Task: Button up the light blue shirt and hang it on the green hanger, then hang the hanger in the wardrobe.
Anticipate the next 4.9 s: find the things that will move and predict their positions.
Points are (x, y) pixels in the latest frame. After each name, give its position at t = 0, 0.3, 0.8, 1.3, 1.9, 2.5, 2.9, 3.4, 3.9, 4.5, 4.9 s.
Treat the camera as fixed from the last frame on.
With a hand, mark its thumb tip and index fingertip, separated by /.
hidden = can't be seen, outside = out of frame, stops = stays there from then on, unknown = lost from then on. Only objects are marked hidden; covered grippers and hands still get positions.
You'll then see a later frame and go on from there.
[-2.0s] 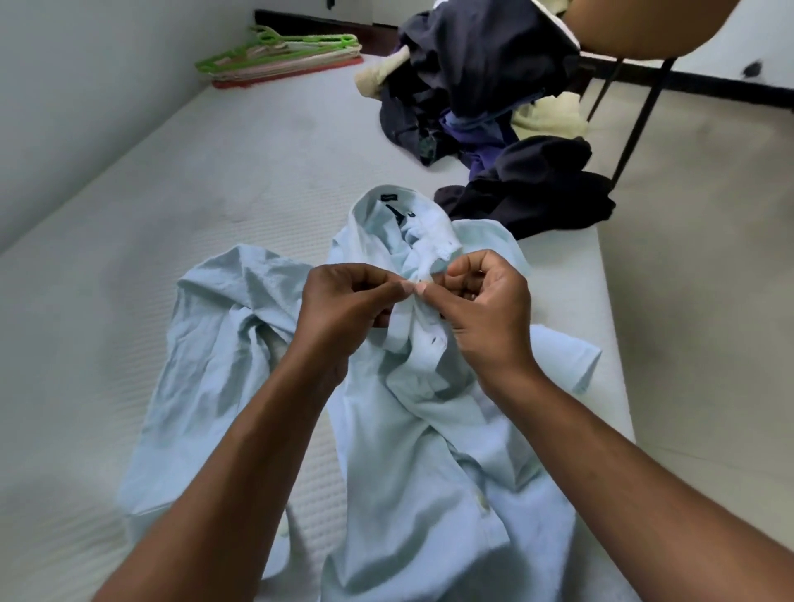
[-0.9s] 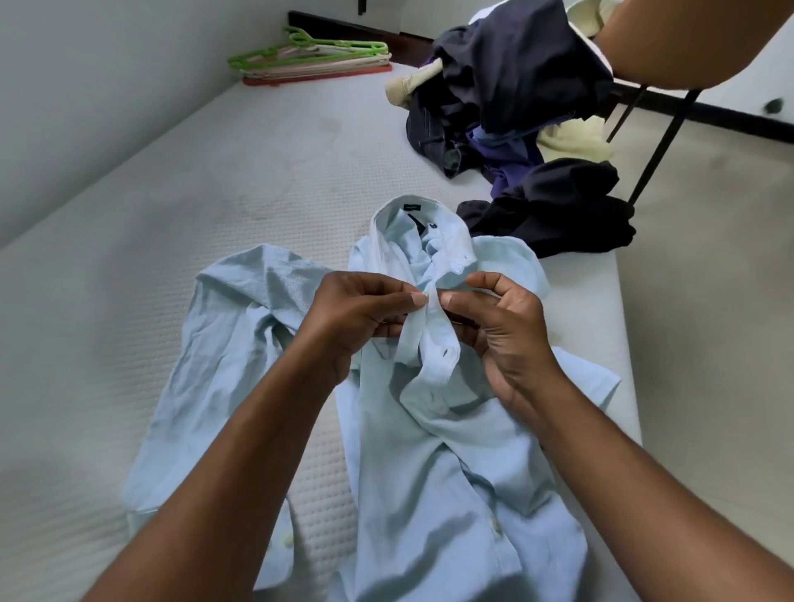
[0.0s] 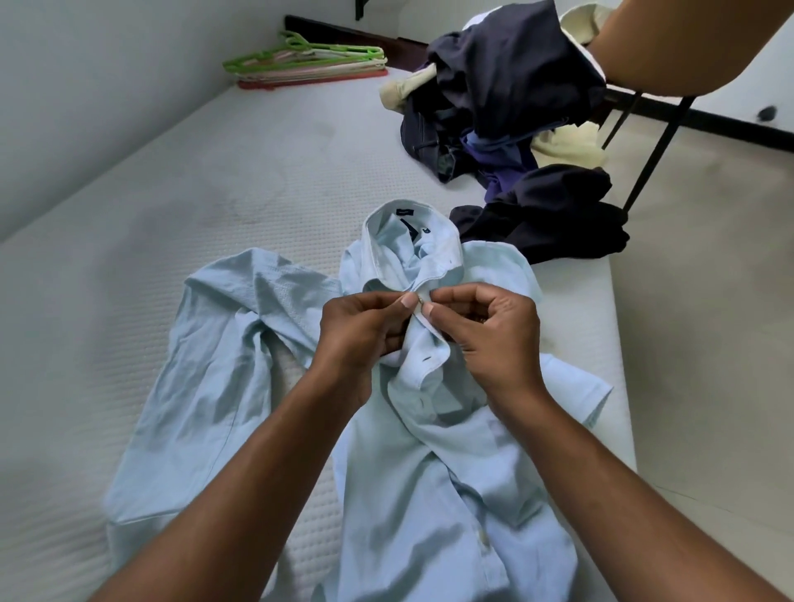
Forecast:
light blue shirt: (399, 428) (396, 426) (394, 423) (391, 403) (390, 412) (392, 408) (390, 401) (400, 392) (391, 392) stops
left hand: (413, 301)/(415, 307) (410, 303)/(412, 315) (391, 276)/(398, 293) (351, 258)/(372, 267) (357, 259)/(373, 275) (356, 264)/(370, 281) (366, 267)/(373, 282) (430, 274)/(425, 276) (384, 267)/(393, 282) (429, 289)/(413, 300) (425, 296)/(424, 299)
right hand: (426, 307)/(438, 298) (420, 306)/(425, 307) (451, 304)/(444, 321) (463, 322)/(451, 323) (441, 305)/(446, 299) (436, 322)/(426, 319) (414, 327)/(415, 331) (445, 280)/(435, 281) (434, 323)/(448, 303) (439, 296)/(466, 285) (440, 292)/(464, 285)

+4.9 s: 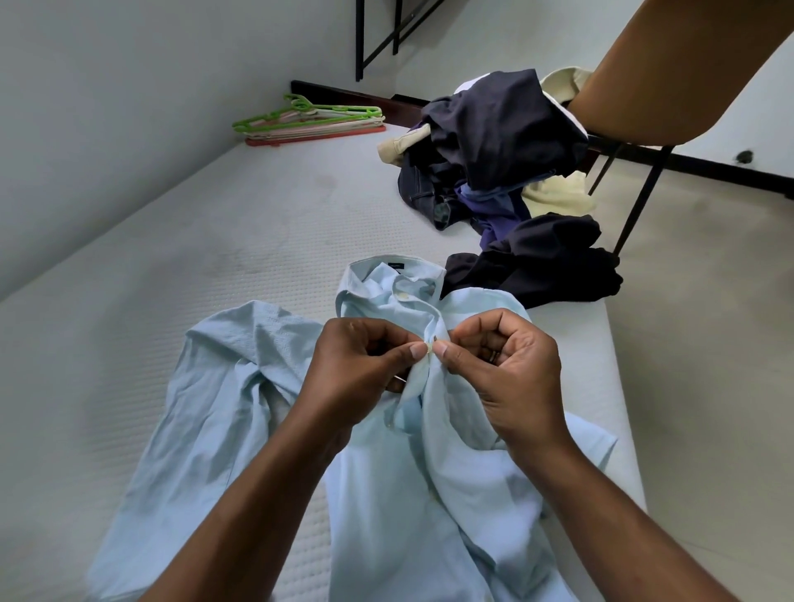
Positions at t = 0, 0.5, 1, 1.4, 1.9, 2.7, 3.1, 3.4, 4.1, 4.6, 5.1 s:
light blue shirt: (392, 453) (390, 457) (391, 460) (394, 462) (390, 464) (392, 477) (390, 475) (406, 464) stops
left hand: (422, 348)/(422, 351) (416, 347)/(409, 352) (432, 351)/(432, 366) (419, 351)/(426, 365) (426, 338)/(418, 363) (399, 324)/(403, 341) (398, 317)/(400, 336) (473, 347)/(455, 363) (454, 359)/(427, 361) (446, 356)/(431, 363) (452, 361)/(442, 361)
right hand: (437, 345)/(461, 337) (442, 352)/(450, 344) (438, 367)/(453, 353) (425, 362)/(450, 345) (437, 348)/(432, 341) (458, 387)/(445, 386) (416, 391)/(430, 411) (470, 342)/(456, 355) (477, 390)/(480, 349) (490, 366)/(525, 337) (459, 363)/(497, 333)

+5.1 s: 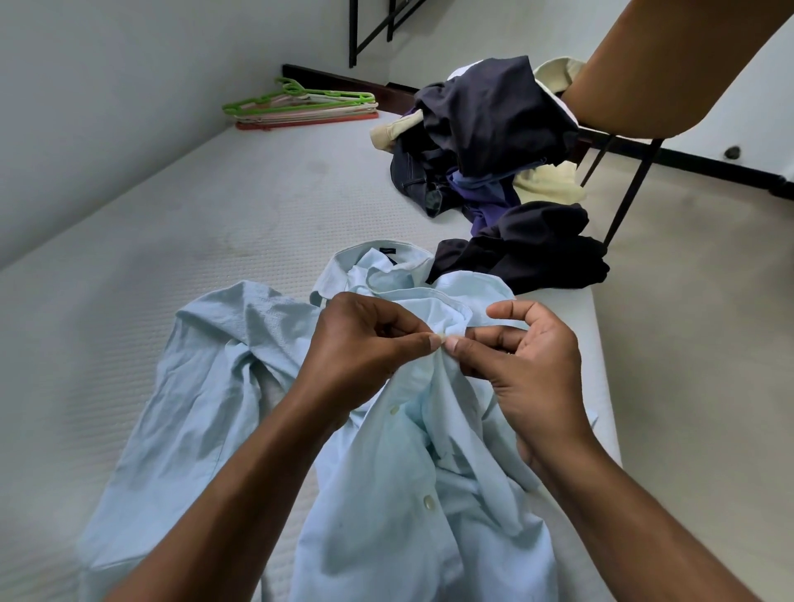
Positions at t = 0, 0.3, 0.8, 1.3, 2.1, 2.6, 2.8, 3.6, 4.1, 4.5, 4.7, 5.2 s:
light blue shirt: (391, 434) (389, 436) (388, 440) (392, 441) (370, 451) (379, 447) (384, 446) (396, 445) stops
left hand: (440, 337)/(430, 338) (435, 339)/(425, 342) (431, 350)/(435, 355) (430, 321)/(433, 345) (362, 290)/(364, 318) (376, 296)/(371, 335) (383, 298)/(379, 334) (449, 323)/(435, 330) (429, 360)/(414, 363) (425, 354)/(418, 355) (423, 344)/(412, 349) (422, 359)/(415, 362)
right hand: (446, 339)/(484, 311) (442, 341)/(475, 315) (436, 348)/(467, 323) (444, 331)/(461, 323) (411, 399)/(386, 406) (390, 375)/(405, 383) (395, 365)/(396, 374) (459, 319)/(450, 319) (478, 356)/(495, 329) (441, 359)/(433, 353) (440, 360)/(439, 355) (444, 355)/(470, 330)

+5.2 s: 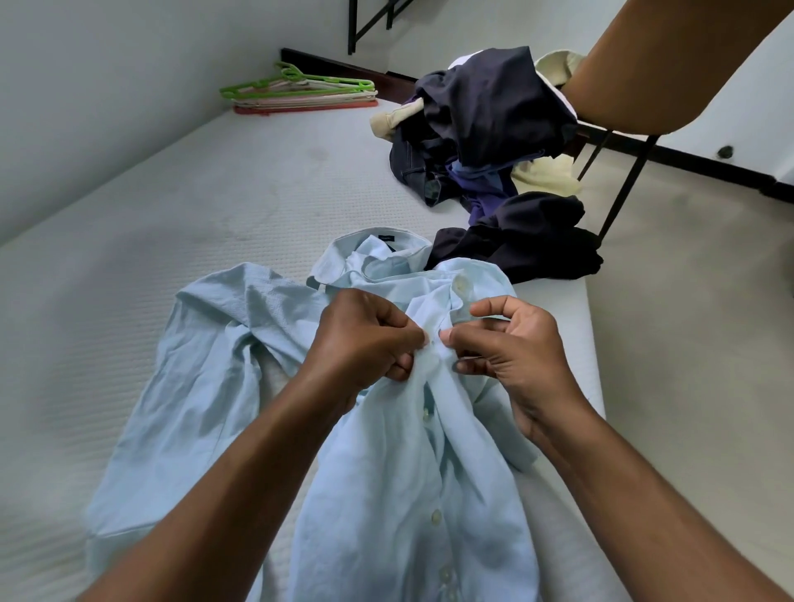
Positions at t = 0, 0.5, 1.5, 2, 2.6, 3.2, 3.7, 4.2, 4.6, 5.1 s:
left hand: (422, 341)/(415, 343) (425, 340)/(419, 341) (426, 320)/(431, 333) (414, 299)/(423, 319) (449, 281)/(413, 313) (418, 331)/(403, 331) (437, 336)/(426, 335) (431, 337)/(419, 338) (426, 342)/(415, 338) (435, 315)/(437, 329)
right hand: (443, 338)/(468, 314) (440, 335)/(465, 318) (445, 328)/(454, 319) (488, 343)/(474, 346) (457, 319)/(457, 337) (477, 354)/(485, 325) (439, 335)/(468, 319) (446, 337)/(474, 315) (442, 338)/(466, 315) (449, 321)/(475, 299)

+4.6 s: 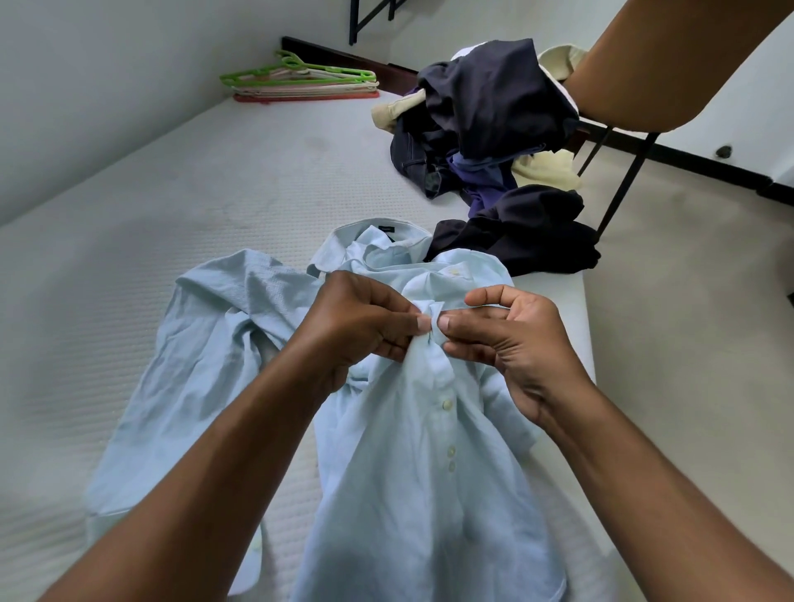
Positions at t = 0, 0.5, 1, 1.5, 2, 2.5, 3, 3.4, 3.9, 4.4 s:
left hand: (425, 328)/(414, 325) (434, 302)/(436, 317) (410, 278)/(414, 300) (437, 271)/(400, 307) (385, 258)/(384, 251) (425, 319)/(406, 312) (429, 335)/(418, 326) (419, 324)/(415, 321) (412, 319)/(415, 324) (420, 326)/(409, 323)
right hand: (441, 325)/(464, 303) (448, 308)/(474, 287) (457, 366)/(462, 337) (437, 329)/(446, 346) (449, 301)/(448, 313) (450, 330)/(446, 315) (438, 329)/(467, 311) (435, 324)/(473, 306) (438, 312)/(474, 307) (444, 319)/(469, 294)

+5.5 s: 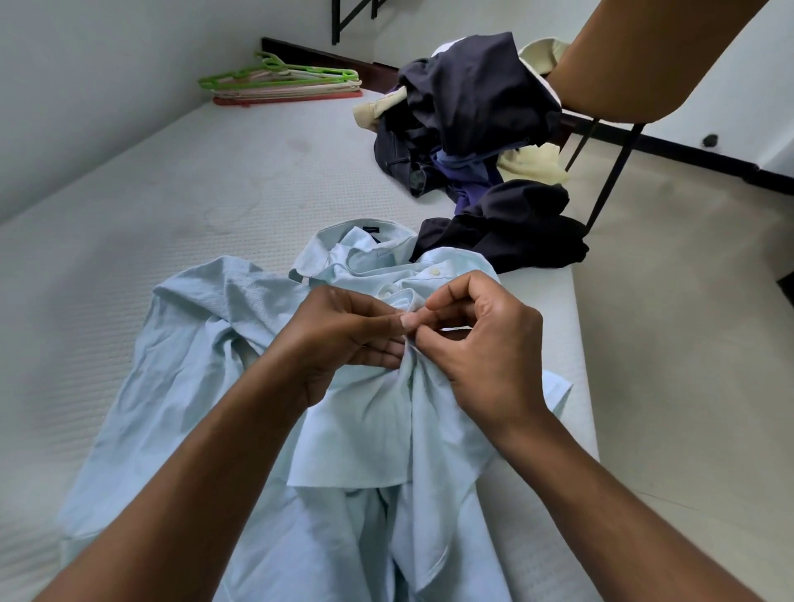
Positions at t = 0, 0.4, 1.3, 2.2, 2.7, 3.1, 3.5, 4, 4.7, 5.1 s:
left hand: (416, 322)/(410, 329) (404, 315)/(402, 318) (412, 309)/(410, 327) (409, 304)/(406, 319) (378, 351)/(376, 352) (395, 336)/(388, 339) (365, 325)/(381, 323) (377, 321)/(387, 328) (397, 372)/(400, 367) (386, 475)/(416, 473)
right hand: (413, 326)/(436, 311) (416, 326)/(442, 306) (425, 318)/(428, 312) (398, 364)/(424, 350) (450, 335)/(452, 322) (489, 294)/(486, 285) (472, 369)/(466, 329) (484, 353)/(461, 317) (458, 352)/(460, 324) (445, 355)/(442, 354)

